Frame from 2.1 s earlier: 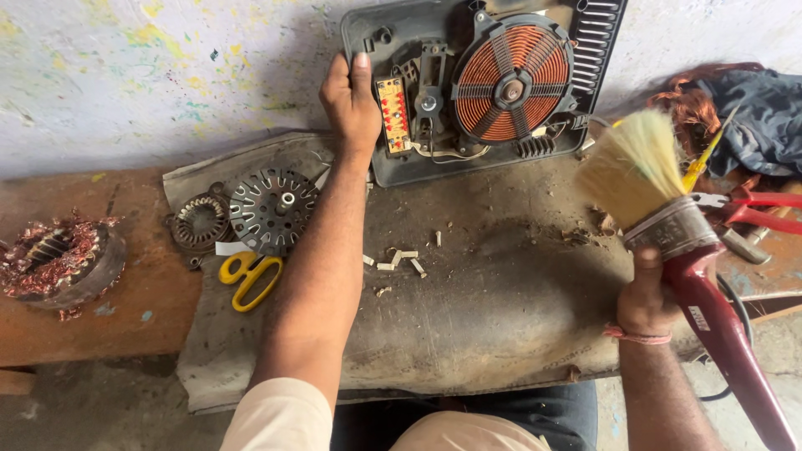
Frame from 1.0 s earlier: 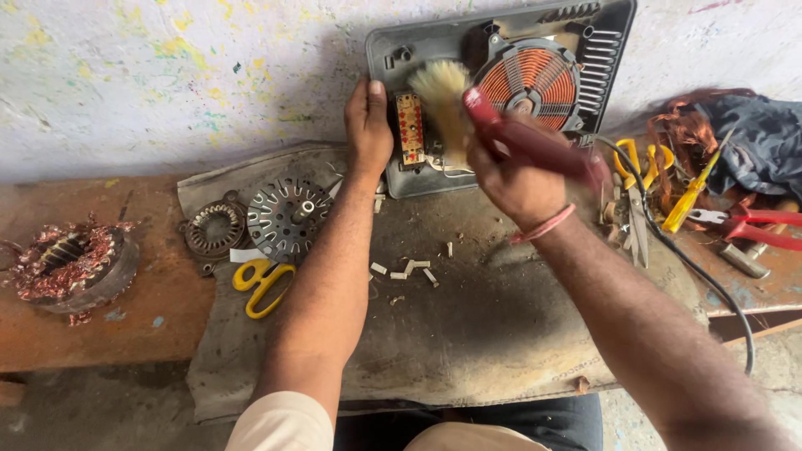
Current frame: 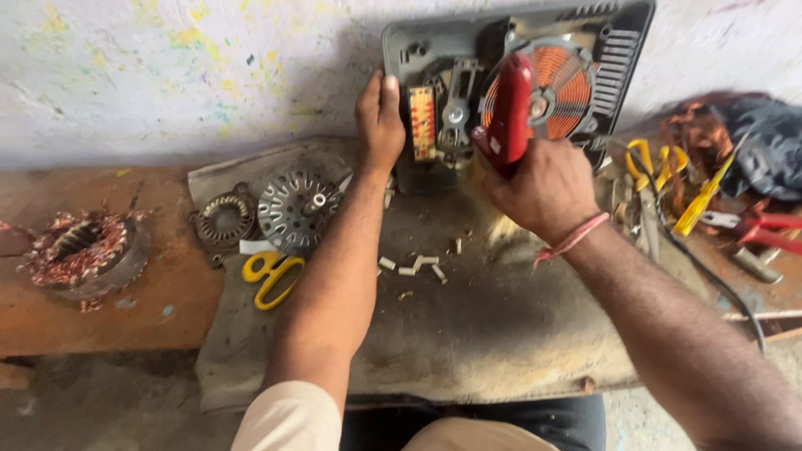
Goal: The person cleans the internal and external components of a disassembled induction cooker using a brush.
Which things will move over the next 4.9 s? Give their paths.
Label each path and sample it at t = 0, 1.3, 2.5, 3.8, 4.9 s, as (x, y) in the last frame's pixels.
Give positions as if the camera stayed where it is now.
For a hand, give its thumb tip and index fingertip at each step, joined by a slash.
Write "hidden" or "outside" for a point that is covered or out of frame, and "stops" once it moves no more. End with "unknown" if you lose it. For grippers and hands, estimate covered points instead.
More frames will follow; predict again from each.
wide paintbrush with red handle: (505, 140) (507, 142) (490, 135) (577, 258) (443, 76)
left hand: (388, 81)/(399, 77) (387, 79)/(397, 65) (387, 79)/(394, 66) (492, 227)/(531, 172) (434, 62)/(433, 56)
right hand: (479, 159)/(508, 167) (479, 167)/(513, 179) (476, 155)/(500, 161) (568, 250)/(565, 217) (621, 111)/(618, 109)

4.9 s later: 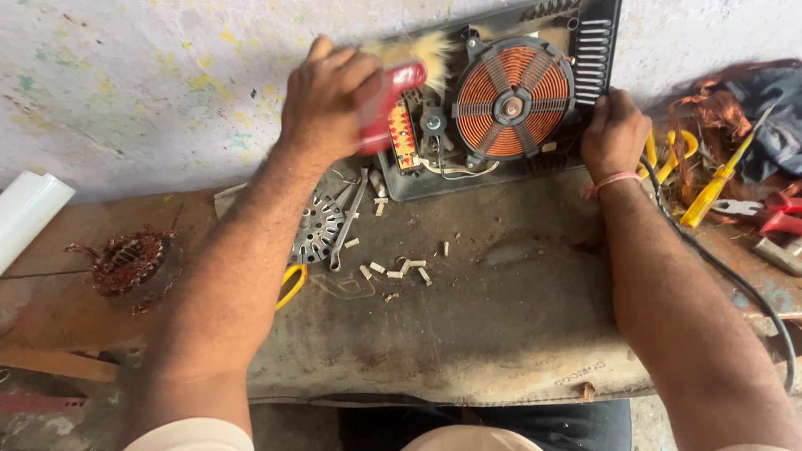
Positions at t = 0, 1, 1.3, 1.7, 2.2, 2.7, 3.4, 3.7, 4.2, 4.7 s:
wide paintbrush with red handle: (391, 90) (404, 29) (420, 46) (413, 43) (401, 42) (391, 35) (502, 244) (622, 202) (499, 265) (727, 99)
left hand: (380, 79)/(377, 74) (384, 62)/(381, 21) (397, 70)/(394, 40) (391, 63)/(386, 47) (370, 82)/(365, 51) (362, 76)/(352, 49) (506, 210)/(496, 187) (466, 201)/(432, 135) (428, 188)/(432, 168) (367, 117)/(339, 106)
right hand: (605, 97)/(605, 94) (606, 96)/(603, 103) (607, 95)/(604, 102) (607, 96)/(604, 103) (605, 94)/(606, 103) (605, 95)/(604, 105) (506, 235)/(508, 174) (540, 221)/(570, 163) (476, 287)/(481, 232) (678, 114)/(711, 77)

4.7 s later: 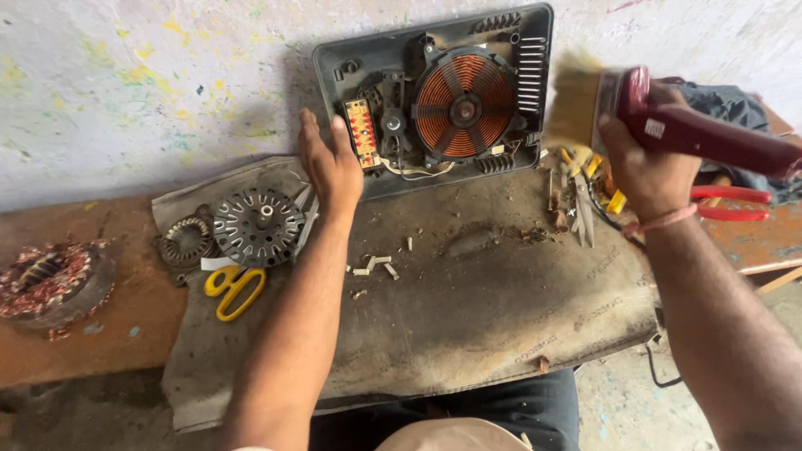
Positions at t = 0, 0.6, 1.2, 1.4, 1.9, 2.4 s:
wide paintbrush with red handle: (645, 115) (597, 97) (579, 52) (577, 73) (584, 36) (574, 44)
left hand: (337, 120)/(305, 108) (323, 105)/(337, 114) (327, 102)/(342, 114) (326, 104)/(341, 112) (327, 102)/(342, 110) (325, 102)/(335, 104)
right hand: (611, 126)/(633, 97) (578, 98)/(582, 99) (566, 66)/(576, 50) (562, 83)/(568, 79) (559, 52)/(572, 37) (557, 39)/(572, 40)

